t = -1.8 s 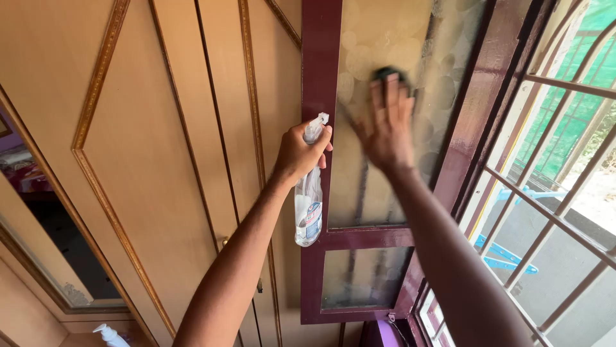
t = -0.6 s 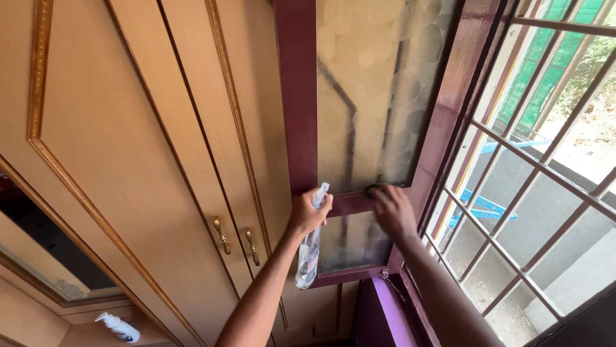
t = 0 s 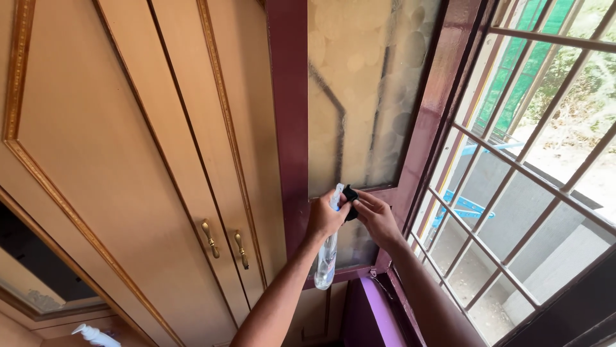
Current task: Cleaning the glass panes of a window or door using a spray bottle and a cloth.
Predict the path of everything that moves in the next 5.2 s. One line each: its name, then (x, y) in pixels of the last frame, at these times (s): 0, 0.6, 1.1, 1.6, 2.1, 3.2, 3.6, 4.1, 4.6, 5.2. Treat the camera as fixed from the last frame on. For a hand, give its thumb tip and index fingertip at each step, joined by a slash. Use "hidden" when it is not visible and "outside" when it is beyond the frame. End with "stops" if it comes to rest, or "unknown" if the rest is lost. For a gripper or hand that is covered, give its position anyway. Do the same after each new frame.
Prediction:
clear spray bottle: (328, 246) (327, 250) (311, 250) (326, 264) (314, 263) (328, 176) (308, 126) (304, 132) (300, 161) (308, 215)
dark green cloth: (349, 202) (356, 208) (356, 214) (365, 226) (357, 228) (424, 113) outside (358, 102) (340, 144) (349, 181)
left hand: (352, 202)/(344, 204) (342, 203)/(338, 204) (335, 208)/(334, 210) (355, 229)/(354, 225) (337, 222)/(333, 224) (361, 115)/(342, 125) (342, 44)/(326, 57) (332, 51)/(326, 51) (324, 92)/(316, 102) (329, 161)/(325, 168)
right hand: (356, 201)/(350, 190) (370, 195)/(363, 199) (371, 203)/(371, 203) (364, 213)/(366, 211) (374, 212)/(369, 216) (426, 110)/(436, 103) outside (371, 122)/(355, 106) (347, 168)/(323, 159) (351, 206)/(331, 190)

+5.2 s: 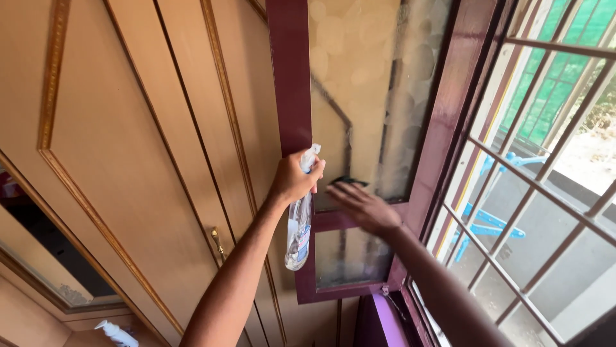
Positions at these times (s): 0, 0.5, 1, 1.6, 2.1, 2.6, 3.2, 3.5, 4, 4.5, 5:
clear spray bottle: (300, 216) (310, 242) (337, 295) (341, 330) outside outside (336, 346) (338, 346) (334, 343) stops
dark green cloth: (348, 184) (349, 211) (416, 245) (412, 286) (407, 291) (376, 280) (363, 294) (384, 280) (385, 277) (356, 255) (402, 246)
left hand: (323, 162)/(319, 168) (335, 195)/(328, 202) (362, 256)/(352, 260) (354, 284)/(347, 289) (368, 301)/(362, 306) (337, 306)/(330, 312) (340, 303)/(334, 310) (348, 304)/(342, 309) (344, 301)/(339, 306) (342, 298)/(340, 300) (344, 301)/(339, 306)
right hand: (350, 210)/(328, 192) (348, 228)/(332, 211) (425, 241)/(419, 233) (416, 283)/(418, 278) (411, 291)/(412, 283) (367, 284)/(372, 275) (374, 294)/(371, 290) (388, 279)/(392, 270) (394, 282)/(393, 272) (352, 270)/(354, 252) (398, 256)/(405, 240)

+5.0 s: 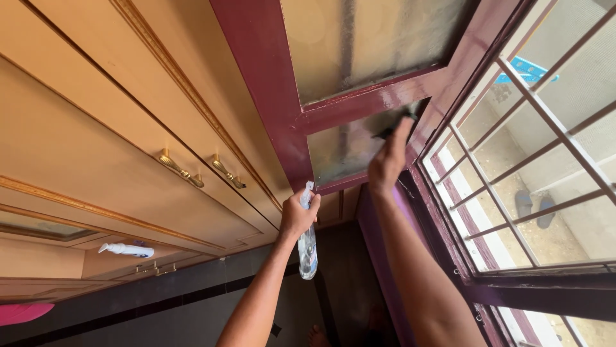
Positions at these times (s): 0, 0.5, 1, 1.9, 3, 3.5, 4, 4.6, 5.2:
clear spray bottle: (307, 241) (307, 243) (309, 248) (295, 260) (282, 257) (260, 250) (240, 242) (265, 210) (313, 184)
dark green cloth: (398, 123) (336, 168) (381, 177) (332, 207) (307, 200) (304, 175) (309, 140) (320, 93) (450, 74)
left hand: (320, 196)/(314, 202) (315, 198)/(311, 202) (322, 204)/(317, 210) (304, 216)/(301, 221) (290, 215)/(288, 220) (270, 203)/(267, 209) (253, 180)/(249, 187) (286, 133)/(279, 137) (346, 106)/(338, 116)
right hand: (391, 137)/(403, 115) (334, 195)/(332, 170) (372, 194)/(372, 173) (338, 205)/(339, 202) (309, 195)/(311, 190) (310, 171)/(311, 164) (320, 123)/(308, 126) (324, 124)/(311, 82) (463, 68)/(462, 49)

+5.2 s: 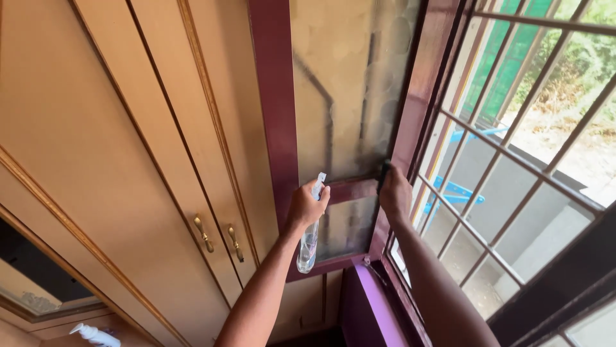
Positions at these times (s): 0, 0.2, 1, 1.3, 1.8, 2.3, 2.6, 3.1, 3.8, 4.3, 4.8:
clear spray bottle: (310, 233) (308, 225) (289, 198) (282, 197) (274, 214) (305, 235) (330, 236) (359, 231) (372, 246) (361, 255) (381, 281)
dark green cloth: (384, 174) (374, 138) (331, 99) (354, 109) (306, 138) (367, 181) (409, 181) (408, 166) (409, 194) (418, 256) (446, 315)
left hand: (329, 187)/(324, 193) (327, 179)/(322, 185) (305, 148)/(302, 155) (296, 148)/(292, 156) (283, 164)/(279, 169) (322, 188)/(317, 195) (350, 191)/(345, 198) (379, 188)/(375, 194) (389, 208)/(385, 209) (392, 227)/(385, 229) (427, 270)/(415, 271)
right hand: (389, 171)/(388, 162) (371, 151)/(376, 134) (325, 124)/(317, 95) (343, 131)/(346, 101) (295, 162)/(283, 137) (364, 201)/(351, 180) (419, 175)/(413, 169) (404, 174)/(417, 155) (417, 190)/(414, 186) (425, 250)/(418, 248) (462, 315)/(462, 309)

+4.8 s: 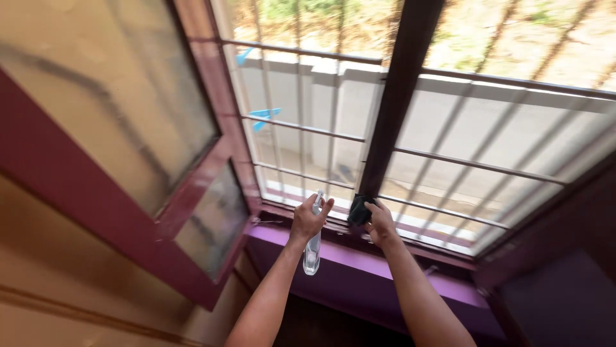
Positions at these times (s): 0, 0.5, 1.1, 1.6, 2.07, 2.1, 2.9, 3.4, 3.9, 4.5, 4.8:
clear spray bottle: (313, 243) (404, 255) (413, 302) (289, 319) (203, 310) (202, 313) (252, 305) (309, 270) (295, 233) (298, 211) (296, 214)
dark green cloth: (359, 211) (487, 235) (498, 266) (365, 263) (309, 271) (309, 272) (316, 288) (339, 248) (350, 216) (362, 195) (366, 183)
maroon window shutter with frosted glass: (125, 106) (125, 106) (125, 106) (125, 106) (132, 121) (130, 125) (198, 109) (296, 62) (298, 45) (320, 22) (317, 25)
left hand: (333, 200)/(324, 207) (437, 216)/(424, 216) (444, 248)/(431, 252) (292, 256)/(285, 256) (195, 243)/(190, 236) (192, 246)/(188, 239) (273, 250)/(275, 245) (337, 217)/(329, 222) (322, 188)/(316, 194) (321, 187)/(310, 174) (313, 177)/(306, 181)
right hand: (367, 202)/(362, 197) (486, 229)/(496, 224) (501, 260)/(505, 252) (366, 260)/(365, 249) (310, 267)/(312, 255) (309, 268)/(311, 255) (317, 283)/(317, 273) (341, 242)/(351, 206) (354, 217)/(358, 171) (367, 181)/(374, 141) (369, 172)/(375, 134)

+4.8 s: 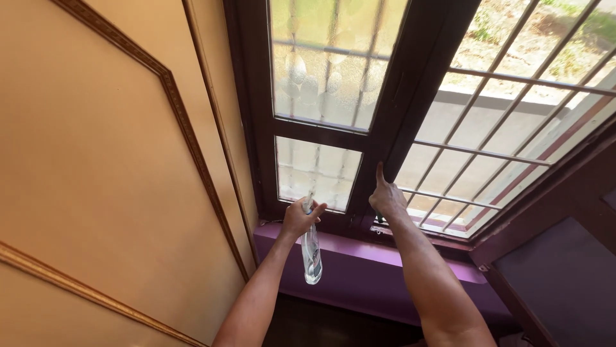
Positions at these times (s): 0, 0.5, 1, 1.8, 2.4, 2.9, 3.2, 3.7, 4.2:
clear spray bottle: (310, 245) (317, 266) (352, 283) (432, 289) (433, 283) (424, 283) (415, 288) (393, 296) (361, 295)
dark green cloth: (377, 209) (384, 203) (416, 272) (468, 291) (472, 276) (463, 251) (454, 258) (433, 260) (408, 257)
maroon window shutter with frosted glass: (329, 58) (416, 165) stops
left hand: (327, 206)/(317, 210) (337, 239)/(325, 234) (381, 257)/(370, 260) (460, 272)/(448, 272) (457, 261)/(447, 262) (447, 262)/(437, 265) (438, 265)/(430, 267) (415, 270)/(407, 273) (383, 261)/(376, 266)
right hand: (379, 198)/(383, 160) (389, 204)/(391, 168) (419, 268)/(420, 261) (471, 289)/(472, 286) (474, 275)/(478, 272) (468, 256)/(467, 248) (457, 263)/(456, 253) (434, 267)/(433, 257) (407, 263)/(409, 253)

